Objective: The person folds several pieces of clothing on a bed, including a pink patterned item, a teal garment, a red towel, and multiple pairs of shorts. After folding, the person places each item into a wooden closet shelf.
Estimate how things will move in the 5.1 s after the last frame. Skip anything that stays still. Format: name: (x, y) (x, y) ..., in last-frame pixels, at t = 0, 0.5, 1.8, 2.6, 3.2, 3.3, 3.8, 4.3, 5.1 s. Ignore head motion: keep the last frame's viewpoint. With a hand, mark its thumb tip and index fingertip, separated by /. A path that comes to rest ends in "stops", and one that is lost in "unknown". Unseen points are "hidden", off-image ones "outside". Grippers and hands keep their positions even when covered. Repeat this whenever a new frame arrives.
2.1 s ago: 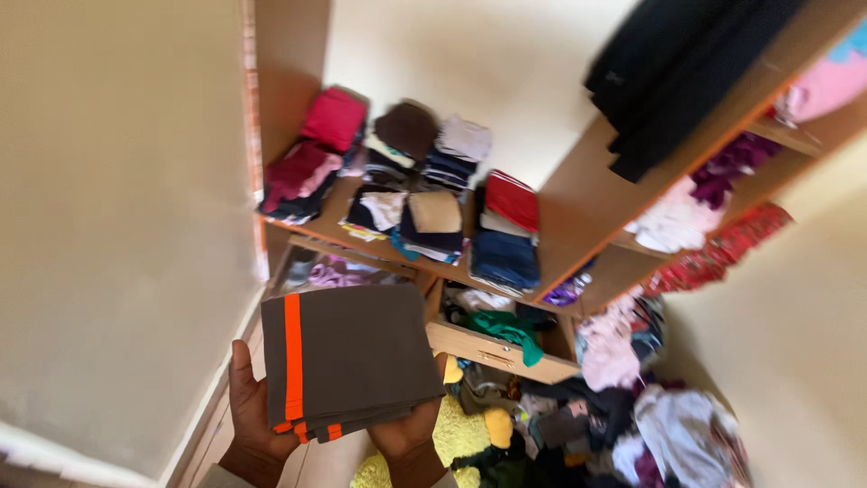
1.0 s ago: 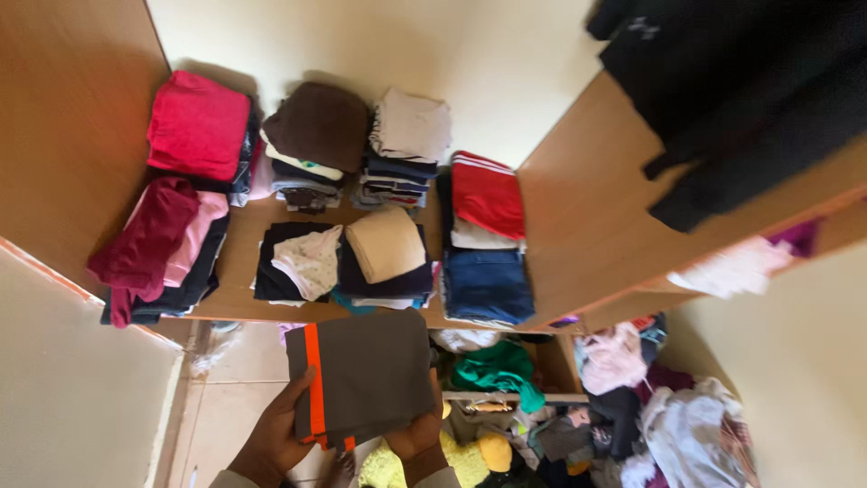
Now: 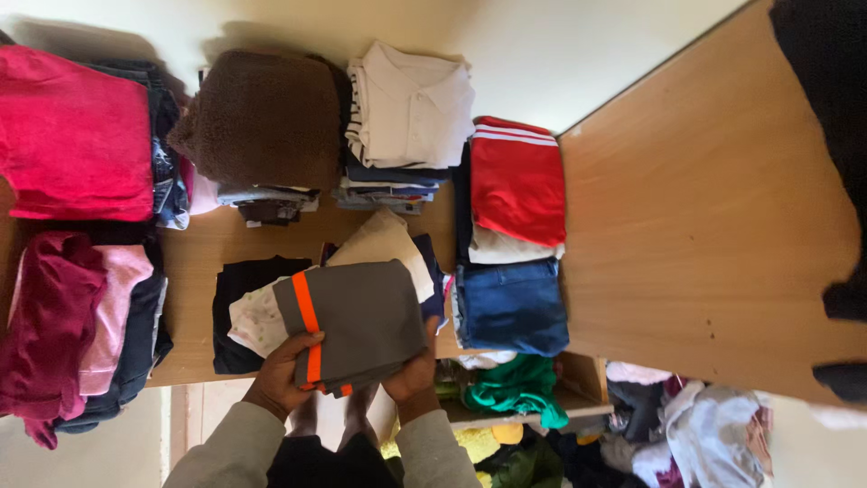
folded grey shorts with orange stripe: (352, 323) (384, 280) (385, 287) (378, 276) (382, 277) (382, 277) (382, 277) hidden hidden
left hand: (318, 331)/(332, 326) (357, 296)/(359, 285) (363, 285)/(334, 266) (384, 308)/(370, 266) (391, 326)/(388, 295) (399, 334)/(403, 322) outside outside outside
right hand: (437, 320)/(392, 300) (451, 277)/(425, 266) (414, 287)/(440, 259) (377, 289)/(378, 257) (424, 329)/(420, 316) (446, 360)/(435, 345) outside outside outside

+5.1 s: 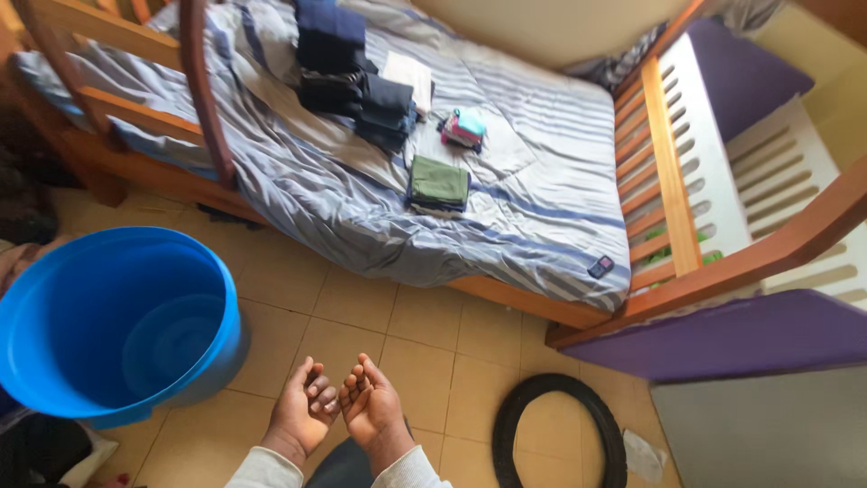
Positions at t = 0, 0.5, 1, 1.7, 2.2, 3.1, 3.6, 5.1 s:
folded olive green shorts: (439, 183) (439, 183) (439, 183) (435, 183) (438, 175) (439, 182) (433, 181) (396, 178)
left hand: (308, 360)/(318, 371) (367, 296)/(371, 297) (401, 225)/(403, 225) (420, 183)/(409, 181) (425, 179)/(413, 170) (432, 182)/(428, 182) (415, 188)/(407, 186) (359, 214)/(377, 194)
right hand: (371, 363)/(363, 358) (402, 290)/(397, 289) (432, 222)/(429, 220) (460, 189)/(469, 194) (454, 182)/(463, 184) (462, 197)/(469, 203) (449, 188)/(450, 197) (431, 174)/(413, 172)

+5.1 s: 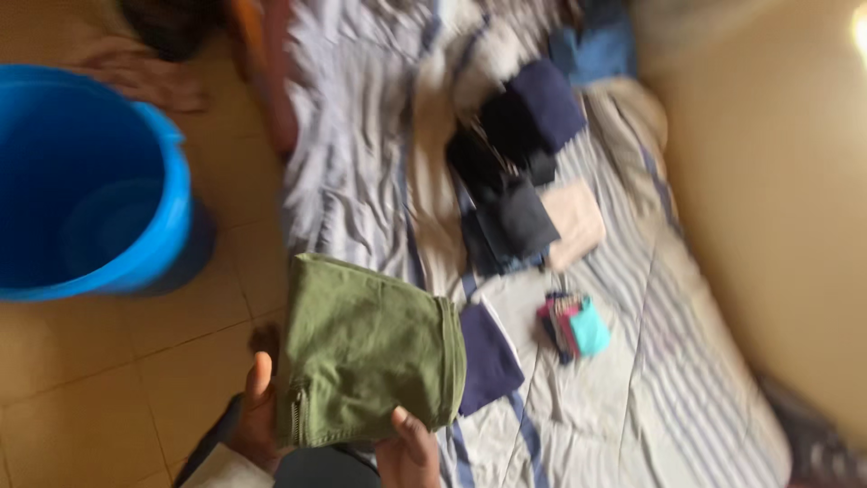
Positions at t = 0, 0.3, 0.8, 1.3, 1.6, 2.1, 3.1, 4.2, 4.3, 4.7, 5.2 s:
folded olive green shorts: (371, 355) (112, 486) hidden hidden hidden hidden hidden hidden hidden hidden hidden
left hand: (267, 353)/(329, 348) outside/(59, 481) unknown
right hand: (406, 411)/(401, 370) (286, 436)/(254, 389) outside unknown

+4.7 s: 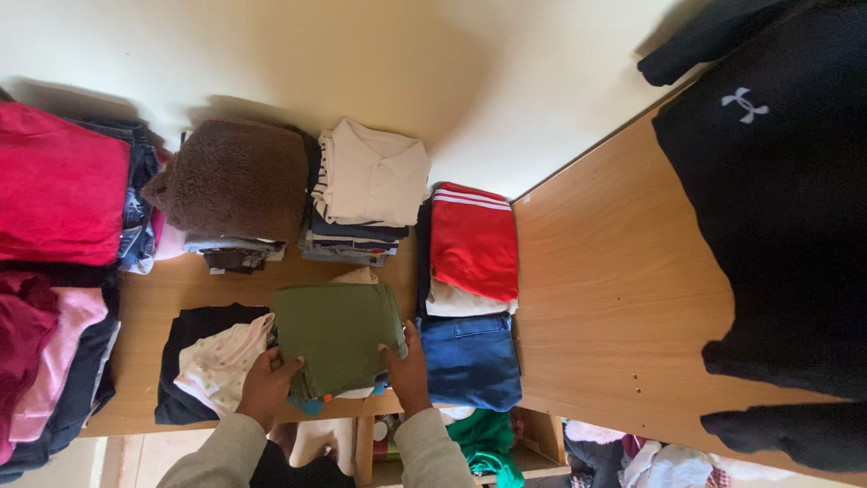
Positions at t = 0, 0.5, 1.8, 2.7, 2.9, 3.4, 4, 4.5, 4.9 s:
left hand: (297, 358)/(291, 351) (292, 375)/(287, 365) outside outside outside outside outside outside outside
right hand: (382, 347)/(407, 323) (399, 373)/(417, 349) outside outside outside outside outside outside outside

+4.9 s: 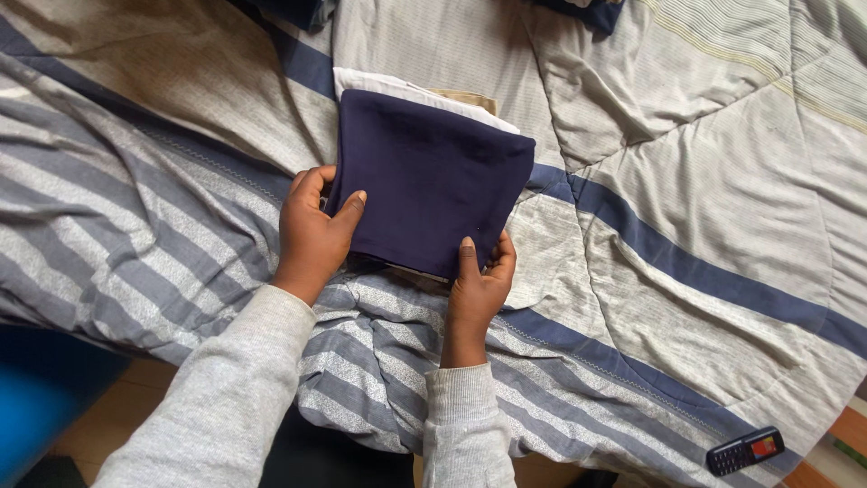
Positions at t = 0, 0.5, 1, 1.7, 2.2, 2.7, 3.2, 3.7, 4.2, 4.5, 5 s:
folded navy blue shorts: (428, 183) (421, 185) (420, 206) (182, 396) hidden hidden outside outside outside outside outside
left hand: (360, 195)/(337, 170) (370, 151)/(346, 102) (369, 199)/(362, 156) outside/(67, 363) outside outside outside outside outside outside outside
right hand: (467, 240)/(493, 226) (467, 216)/(485, 199) (461, 248)/(475, 232) (351, 382)/(328, 313) unknown

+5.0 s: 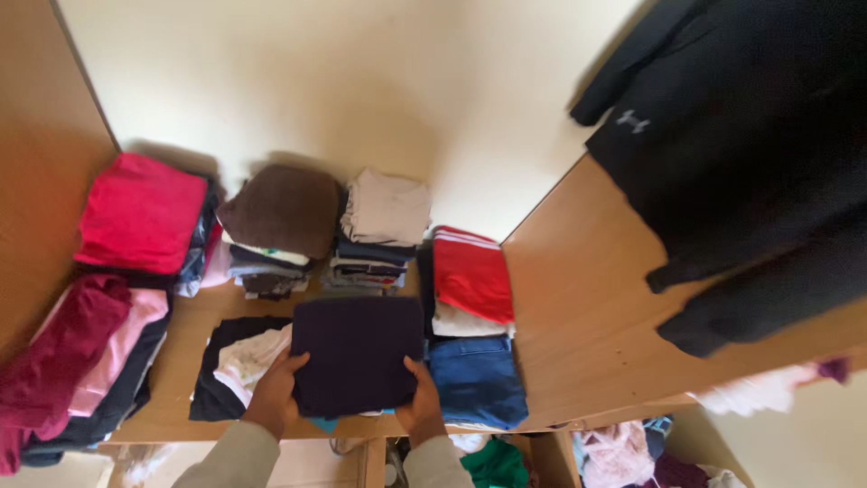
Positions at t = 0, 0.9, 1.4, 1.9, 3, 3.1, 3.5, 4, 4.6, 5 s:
left hand: (305, 354)/(309, 336) (322, 343)/(316, 326) (313, 348)/(306, 337) (269, 406)/(264, 400) outside outside unknown
right hand: (407, 359)/(399, 346) (405, 344)/(409, 334) (406, 343)/(415, 334) (426, 430)/(421, 431) outside outside unknown

